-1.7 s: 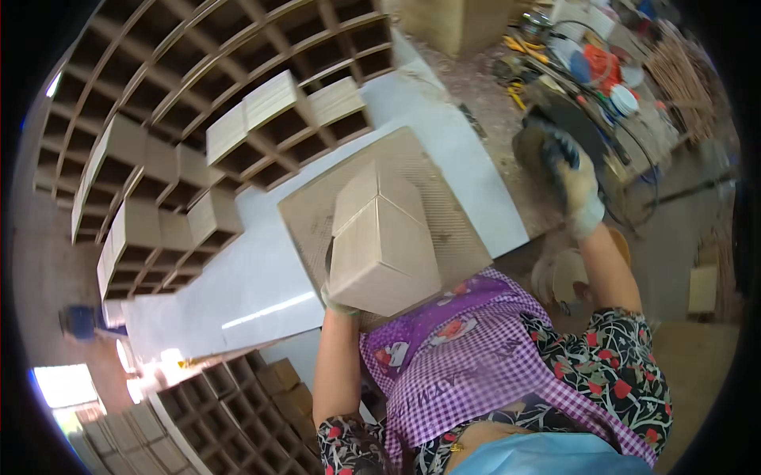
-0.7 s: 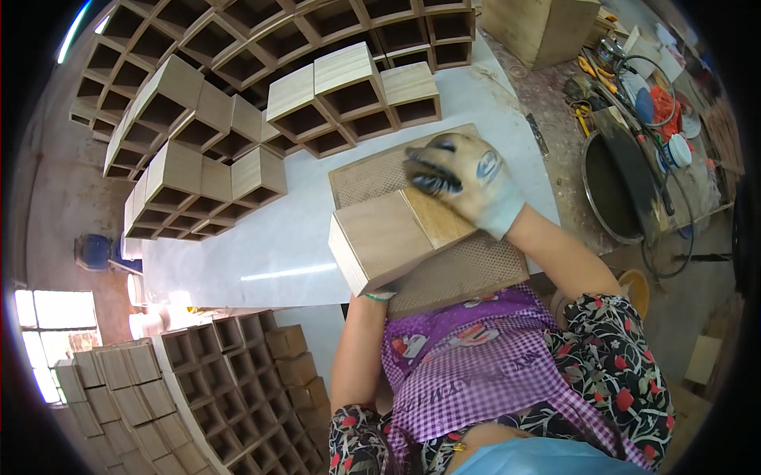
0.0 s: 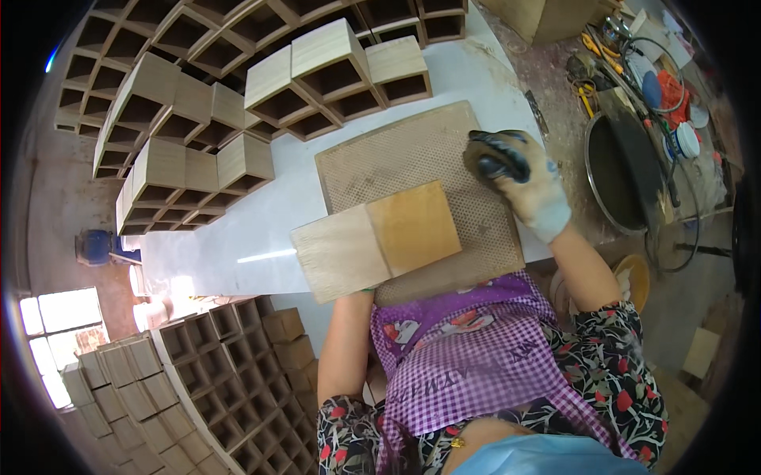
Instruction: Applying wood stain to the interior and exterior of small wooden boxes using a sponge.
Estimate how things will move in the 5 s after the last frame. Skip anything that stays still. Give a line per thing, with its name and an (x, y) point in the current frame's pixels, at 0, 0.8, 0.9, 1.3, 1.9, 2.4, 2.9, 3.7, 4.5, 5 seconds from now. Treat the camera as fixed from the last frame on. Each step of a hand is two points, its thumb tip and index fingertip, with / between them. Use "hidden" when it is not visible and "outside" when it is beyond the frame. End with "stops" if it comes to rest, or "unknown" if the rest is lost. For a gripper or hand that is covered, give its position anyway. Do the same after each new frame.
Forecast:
small wooden box: (340, 253) (346, 229) (351, 225) (370, 241) (367, 224) (372, 242) (400, 249) (399, 257) (431, 280) (437, 282)
small wooden box: (414, 227) (415, 193) (406, 179) (424, 184) (442, 189) (456, 211) (468, 232) (414, 198) (417, 206) (409, 194)
dark stain-soaked sponge: (480, 163) (407, 247) (405, 203) (417, 243) (387, 272) (381, 248) (356, 172) (431, 226) (425, 251) (385, 253)
left hand: (335, 226)/(360, 205) (351, 214)/(377, 192) (382, 222)/(389, 198) (368, 211)/(382, 190) (367, 210)/(395, 197) (372, 210)/(400, 198) (376, 212)/(402, 199) (384, 212)/(410, 202) (366, 242)/(400, 220) (368, 247)/(398, 221)
right hand: (489, 169)/(491, 141) (430, 265)/(403, 245) (425, 220)/(408, 185) (436, 264)/(409, 230) (412, 275)/(375, 257) (406, 267)/(374, 251) (377, 180)/(349, 146) (447, 240)/(431, 205) (444, 265)/(422, 247) (405, 256)/(389, 243)

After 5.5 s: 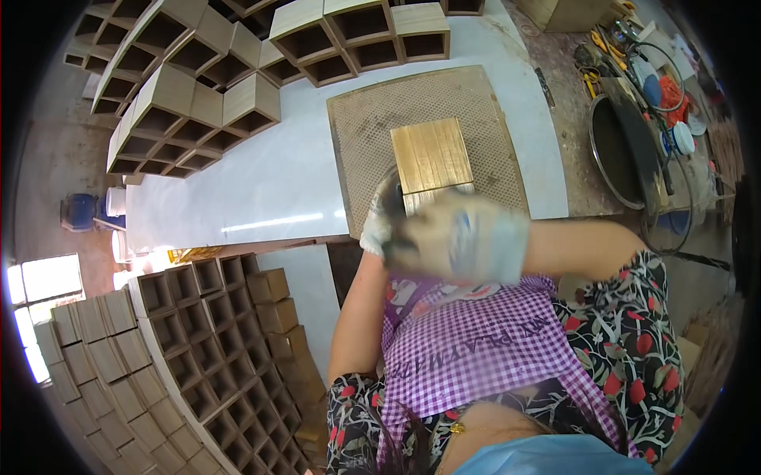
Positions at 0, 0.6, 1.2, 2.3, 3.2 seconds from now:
small wooden box: (438, 208) (430, 228) (432, 216) (427, 216) (380, 131)
small wooden box: (432, 156) (425, 154) (421, 150) (411, 148) hidden
dark stain-soaked sponge: (402, 247) (456, 240) (471, 275) (447, 174) (422, 199)
left hand: (383, 189)/(403, 165) (377, 183)/(405, 164) (370, 188)/(396, 163) (367, 180)/(400, 164) (372, 137)/(379, 119)
right hand: (428, 268)/(411, 255) (477, 261)/(457, 251) (486, 291)/(466, 280) (472, 193)/(445, 161) (462, 193)/(421, 188)

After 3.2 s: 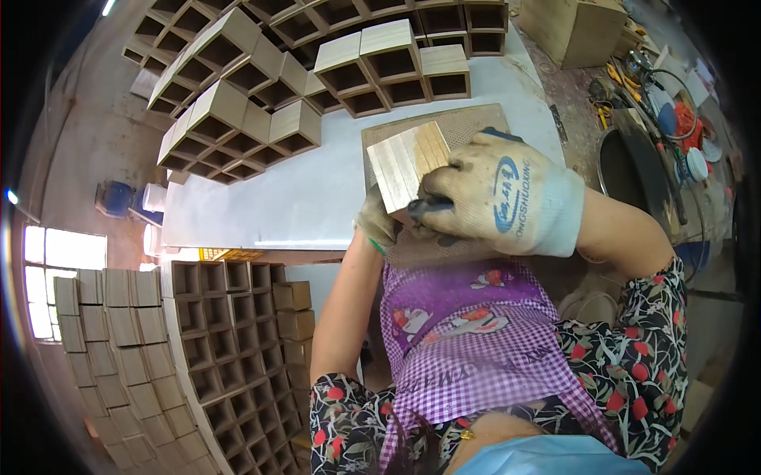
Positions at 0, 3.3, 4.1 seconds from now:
small wooden box: (410, 163) (437, 219) (450, 231)
dark stain-soaked sponge: (430, 217) (434, 252) (413, 201)
left hand: (402, 167)/(410, 151) (386, 195)/(420, 183) (419, 205)/(423, 185)
right hand: (467, 214)/(431, 207) (451, 249)/(429, 241) (435, 231)/(414, 213)

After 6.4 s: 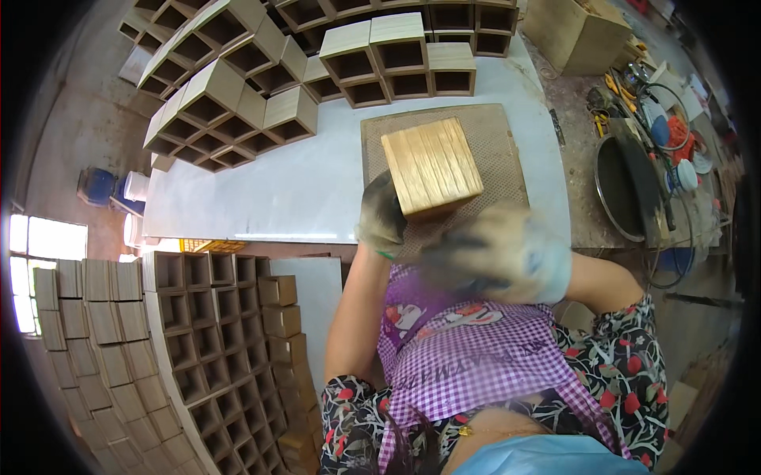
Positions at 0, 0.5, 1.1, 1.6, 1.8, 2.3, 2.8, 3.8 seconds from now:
small wooden box: (432, 167) (410, 156) (417, 155) (443, 168) (444, 177) (444, 178) (439, 171) (434, 157)
small wooden box: (456, 197) (483, 176) (465, 195) (452, 245) (460, 230) (457, 235) (446, 226) (405, 213)
dark stain-soaked sponge: (442, 264) (515, 165) (504, 226) (427, 221) (415, 136) (451, 142) (467, 243) (496, 276)
left hand: (396, 171)/(410, 161) (440, 205)/(423, 177) (448, 194)/(431, 171) (424, 220)/(435, 190) (439, 232)/(450, 196) (444, 228)/(446, 200) (434, 212)/(429, 186) (368, 201)/(392, 177)
right hand: (474, 275)/(451, 251) (520, 175)/(523, 150) (510, 237)/(506, 212) (451, 241)/(431, 224) (417, 145)/(413, 125) (463, 155)/(453, 130) (489, 256)/(460, 240) (515, 297)/(501, 266)

